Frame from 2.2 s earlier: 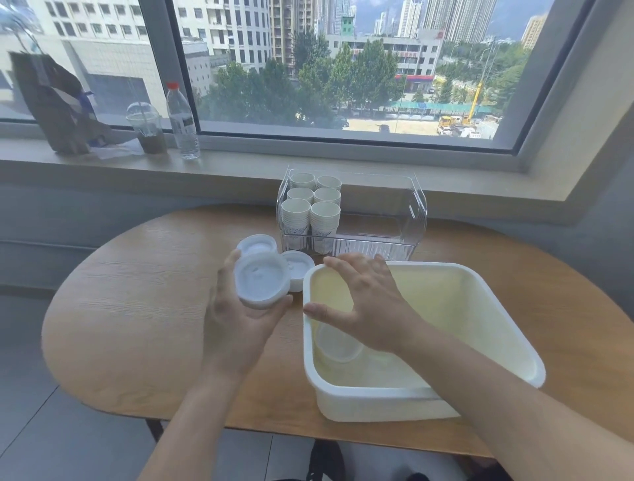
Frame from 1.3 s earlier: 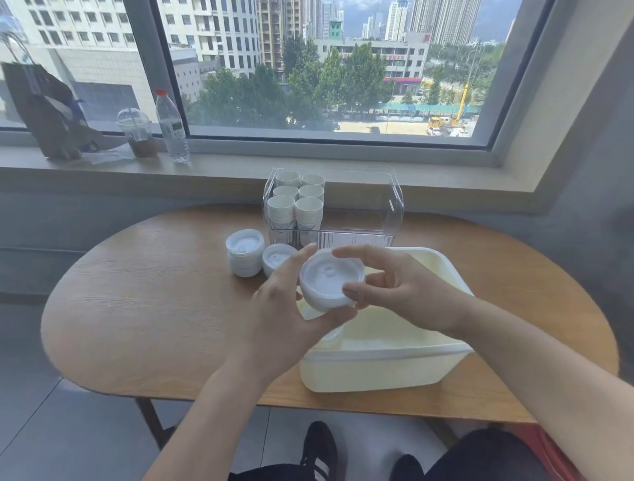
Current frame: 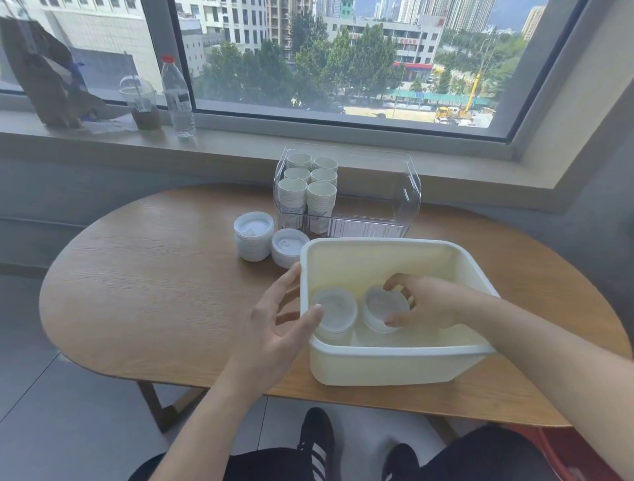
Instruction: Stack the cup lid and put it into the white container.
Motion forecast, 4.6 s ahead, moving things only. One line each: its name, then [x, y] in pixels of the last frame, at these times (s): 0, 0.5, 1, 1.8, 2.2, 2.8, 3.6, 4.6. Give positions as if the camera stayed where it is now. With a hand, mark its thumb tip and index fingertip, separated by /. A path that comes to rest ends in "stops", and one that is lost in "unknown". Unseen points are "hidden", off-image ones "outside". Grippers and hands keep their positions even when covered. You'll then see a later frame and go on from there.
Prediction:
stack of white cup lids: [385, 308] [403, 307] stops
stack of white cup lids: [289, 247] [289, 247] [289, 247] [289, 247] [307, 238] [329, 227] [393, 276] [367, 292]
left hand: [320, 307]/[301, 260] [334, 296]/[314, 256] [308, 275]/[282, 250] [323, 259]/[284, 222] [319, 258]/[286, 227] [339, 267]/[296, 203] [400, 312]/[364, 237] [354, 304]/[335, 264]
right hand: [385, 322]/[385, 287] [356, 254]/[366, 229] [335, 257]/[343, 236] [334, 255]/[341, 234] [336, 256]/[342, 236] [362, 220]/[357, 189] [406, 292]/[390, 258] [373, 306]/[365, 271]

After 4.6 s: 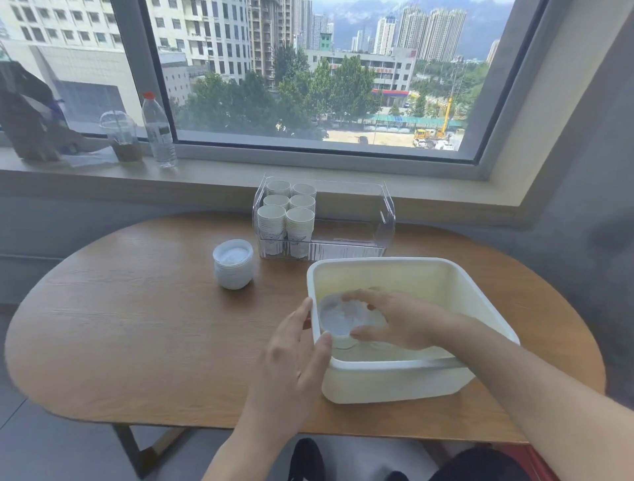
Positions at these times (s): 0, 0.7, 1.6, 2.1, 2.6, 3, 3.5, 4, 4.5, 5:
tall stack of white cup lids: [234, 264] [234, 264] [232, 261] [310, 241] [370, 273] [382, 279] [383, 284] [376, 299] [373, 304] [384, 303]
left hand: [326, 331]/[309, 291] [264, 275]/[252, 256] [249, 283]/[209, 241] [326, 281]/[285, 209] [379, 314]/[351, 232] [407, 316]/[368, 240] [335, 309]/[313, 259] [319, 321]/[309, 282] [320, 324]/[309, 281] [338, 358]/[312, 294]
right hand: [349, 330]/[341, 295] [308, 296]/[317, 252] [303, 293]/[311, 251] [343, 241]/[335, 199] [396, 263]/[385, 236] [400, 269]/[388, 242] [390, 277]/[385, 255] [382, 303]/[378, 277] [355, 311]/[363, 273] [390, 332]/[384, 305]

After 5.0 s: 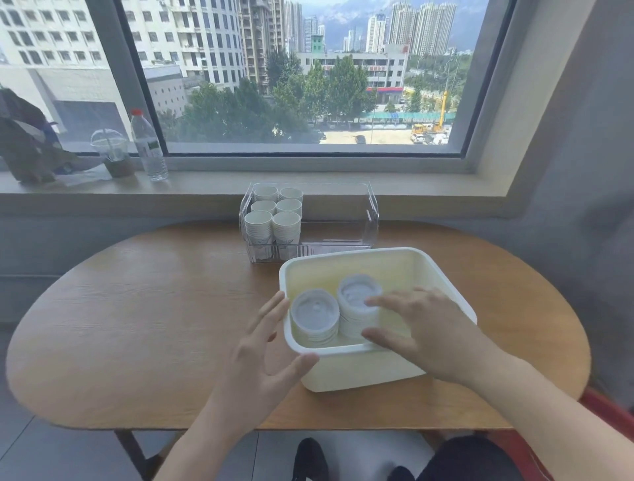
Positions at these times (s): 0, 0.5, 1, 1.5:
stack of white cup lids: [315, 314] [380, 278] [401, 237] [389, 212]
tall stack of white cup lids: [360, 300] [429, 265] [446, 222] [423, 196]
white plastic container: [373, 317] [442, 278] [453, 234] [429, 208]
left hand: [314, 355]/[290, 295] [399, 297]/[365, 254] [414, 240]/[390, 214] [398, 211]/[382, 195]
right hand: [363, 327]/[363, 302] [408, 296]/[406, 305] [425, 239]/[424, 254] [406, 209]/[407, 224]

